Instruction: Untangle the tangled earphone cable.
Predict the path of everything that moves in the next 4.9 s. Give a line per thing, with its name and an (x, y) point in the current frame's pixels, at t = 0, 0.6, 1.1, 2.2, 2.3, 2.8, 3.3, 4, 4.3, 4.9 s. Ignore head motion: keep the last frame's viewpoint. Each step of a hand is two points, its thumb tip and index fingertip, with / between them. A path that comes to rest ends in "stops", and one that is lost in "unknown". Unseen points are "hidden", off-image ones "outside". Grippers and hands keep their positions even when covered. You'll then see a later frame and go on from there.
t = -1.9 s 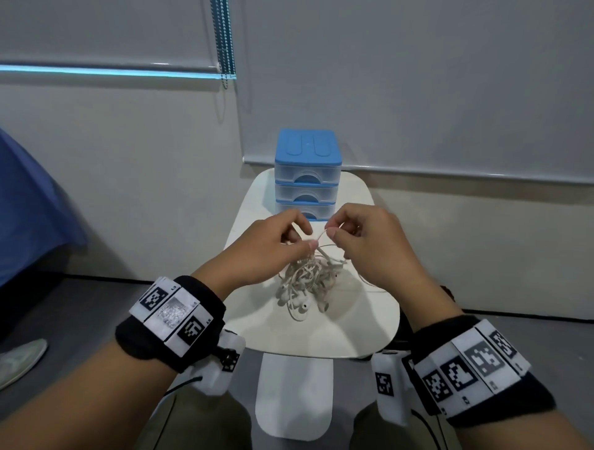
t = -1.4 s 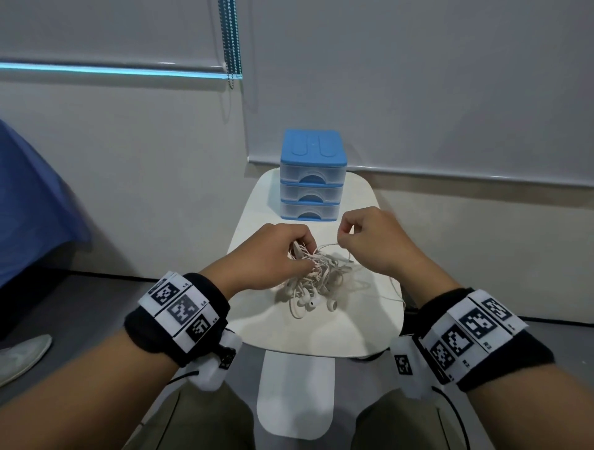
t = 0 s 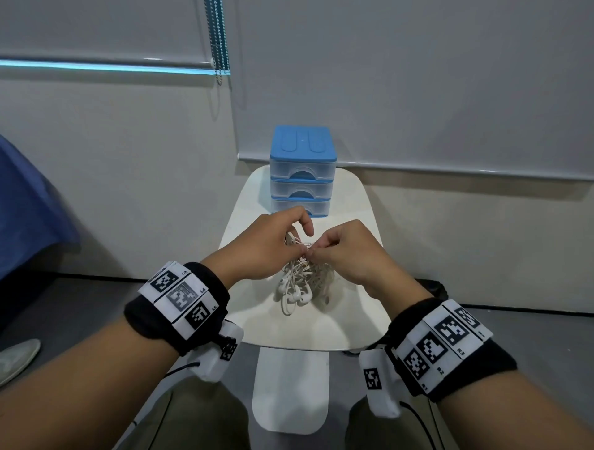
tangled white earphones: (301, 274) (311, 271) (312, 274) (298, 269) (298, 268) (297, 271) (297, 271) (294, 273) (289, 274) (291, 282)
left hand: (305, 246)/(310, 236) (313, 246)/(322, 241) (313, 246)/(313, 252) (301, 239)/(300, 245) (301, 237)/(301, 242) (302, 242)/(300, 249) (303, 242)/(301, 248) (295, 243)/(299, 239) (288, 241)/(291, 236) (287, 277)/(296, 272)
right hand: (306, 254)/(315, 259) (310, 231)/(319, 239) (339, 217)/(333, 216) (326, 192)/(335, 193) (318, 243)/(321, 247) (363, 145)/(370, 159) (314, 234)/(318, 246) (335, 227)/(341, 207) (309, 262)/(310, 267) (313, 283)/(312, 284)

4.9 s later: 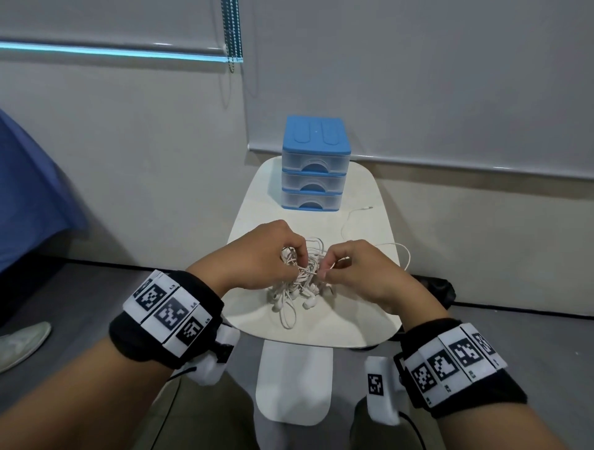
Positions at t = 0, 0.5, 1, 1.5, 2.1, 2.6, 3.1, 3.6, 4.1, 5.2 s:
tangled white earphones: (302, 276) (305, 277) (298, 278) (301, 272) (297, 271) (308, 265) (316, 255) (304, 267) (313, 264) (311, 272)
left hand: (298, 271)/(307, 267) (296, 274)/(299, 277) (298, 275)/(296, 271) (303, 262)/(304, 257) (305, 235)/(304, 236) (300, 230)/(308, 222) (329, 239)/(316, 240) (316, 226)/(312, 232) (320, 233)/(314, 239) (312, 226)/(309, 241)
right hand: (324, 277)/(324, 279) (325, 286)/(324, 285) (319, 286)/(325, 282) (328, 235)/(329, 221) (315, 245)/(313, 251) (314, 229)/(315, 237) (334, 192)/(329, 198) (316, 232)/(323, 221) (380, 148)/(394, 158) (318, 210)/(327, 211)

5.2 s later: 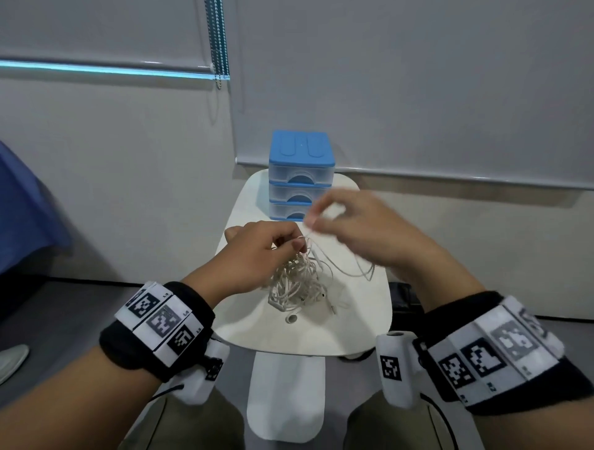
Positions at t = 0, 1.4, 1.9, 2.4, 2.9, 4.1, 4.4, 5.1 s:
tangled white earphones: (299, 280) (293, 286) (296, 294) (294, 287) (291, 299) (295, 297) (299, 305) (300, 308)
left hand: (299, 235)/(297, 250) (286, 249)/(291, 252) (296, 271)/(296, 270) (294, 262)/(298, 262) (292, 279)/(291, 278) (298, 265)/(307, 260) (295, 272)/(310, 261) (304, 285)/(315, 249)
right hand: (304, 219)/(313, 220) (327, 260)/(328, 233) (308, 267)/(314, 275) (307, 251)/(313, 272) (311, 281)/(313, 286) (314, 271)/(318, 282) (321, 292)/(322, 298) (321, 287)/(321, 292)

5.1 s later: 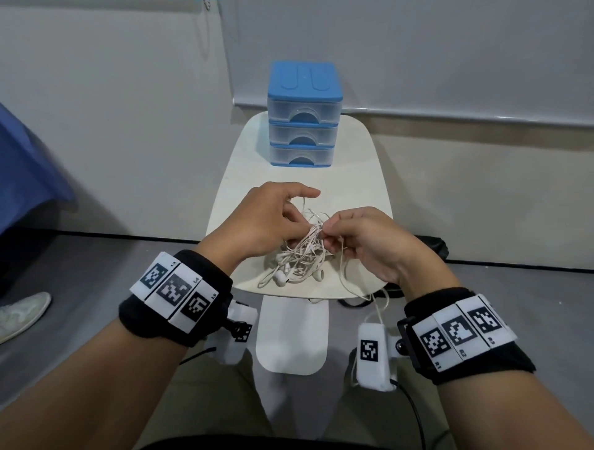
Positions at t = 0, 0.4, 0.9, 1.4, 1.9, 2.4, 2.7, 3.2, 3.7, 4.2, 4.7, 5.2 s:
left hand: (307, 231)/(318, 194) (313, 221)/(313, 200) (309, 228)/(312, 207) (319, 223)/(317, 201) (308, 230)/(325, 206) (310, 221)/(323, 196) (313, 216)/(325, 192) (314, 215)/(309, 210) (306, 210)/(304, 207) (322, 222)/(316, 225) (312, 215)/(309, 220) (313, 216)/(307, 220)
right hand: (324, 233)/(324, 238) (318, 230)/(325, 235) (315, 214)/(328, 229) (329, 226)/(328, 228) (318, 226)/(321, 229) (325, 223)/(322, 228) (323, 221)/(326, 224) (317, 214)/(320, 206) (314, 238)/(315, 232) (325, 217)/(327, 212) (357, 160)/(371, 118) (413, 47)/outside

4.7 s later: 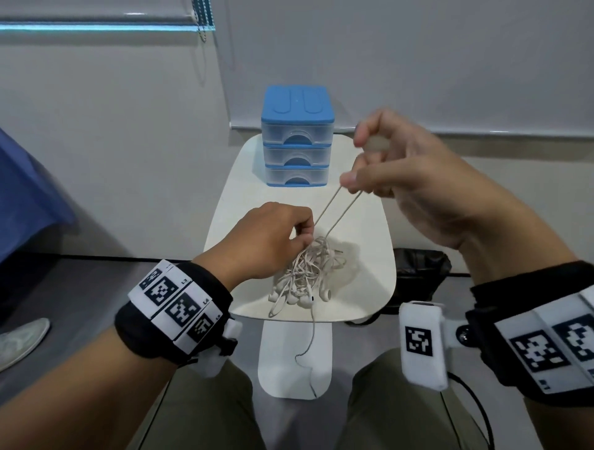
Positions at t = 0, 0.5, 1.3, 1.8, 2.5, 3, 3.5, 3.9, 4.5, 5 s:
tangled white earphones: (306, 272) (302, 271) (305, 272) (307, 273) (313, 273) (310, 276) (314, 287) (315, 291) stops
left hand: (307, 236)/(305, 242) (309, 237)/(303, 241) (307, 240)/(299, 246) (305, 242)/(301, 248) (318, 236)/(315, 243) (311, 255)/(308, 249) (318, 267)/(319, 257) (309, 261)/(303, 267) (314, 261)/(308, 259) (313, 265)/(299, 265)
right hand: (346, 185)/(359, 143) (394, 77)/outside (364, 196)/(373, 227) (503, 32)/(485, 62) (320, 223)/(317, 211) (325, 252)/(338, 261) (337, 269)/(338, 277) (335, 275)/(333, 277) (340, 273)/(330, 276) (336, 277)/(329, 276)

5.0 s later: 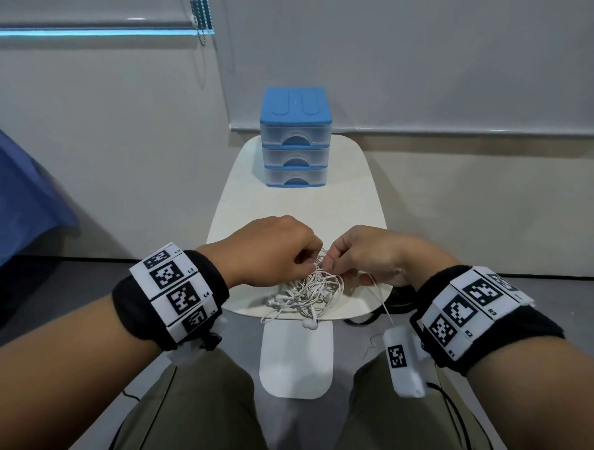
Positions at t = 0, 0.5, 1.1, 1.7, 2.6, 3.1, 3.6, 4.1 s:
tangled white earphones: (310, 290) (310, 292) (299, 269) (307, 248) (297, 254) (314, 259) (318, 261) (307, 260)
left hand: (311, 264)/(297, 264) (307, 266)/(305, 267) (305, 224)/(302, 230) (326, 216)/(306, 226) (317, 219)/(310, 223) (317, 227)/(317, 232) (329, 230)/(325, 237) (324, 216)/(310, 234)
right hand: (334, 275)/(327, 274) (335, 270)/(328, 271) (308, 252)/(314, 248) (315, 163)/(316, 177) (373, 122)/(380, 147) (318, 234)/(346, 238) (326, 208)/(350, 223) (333, 122)/(346, 146)

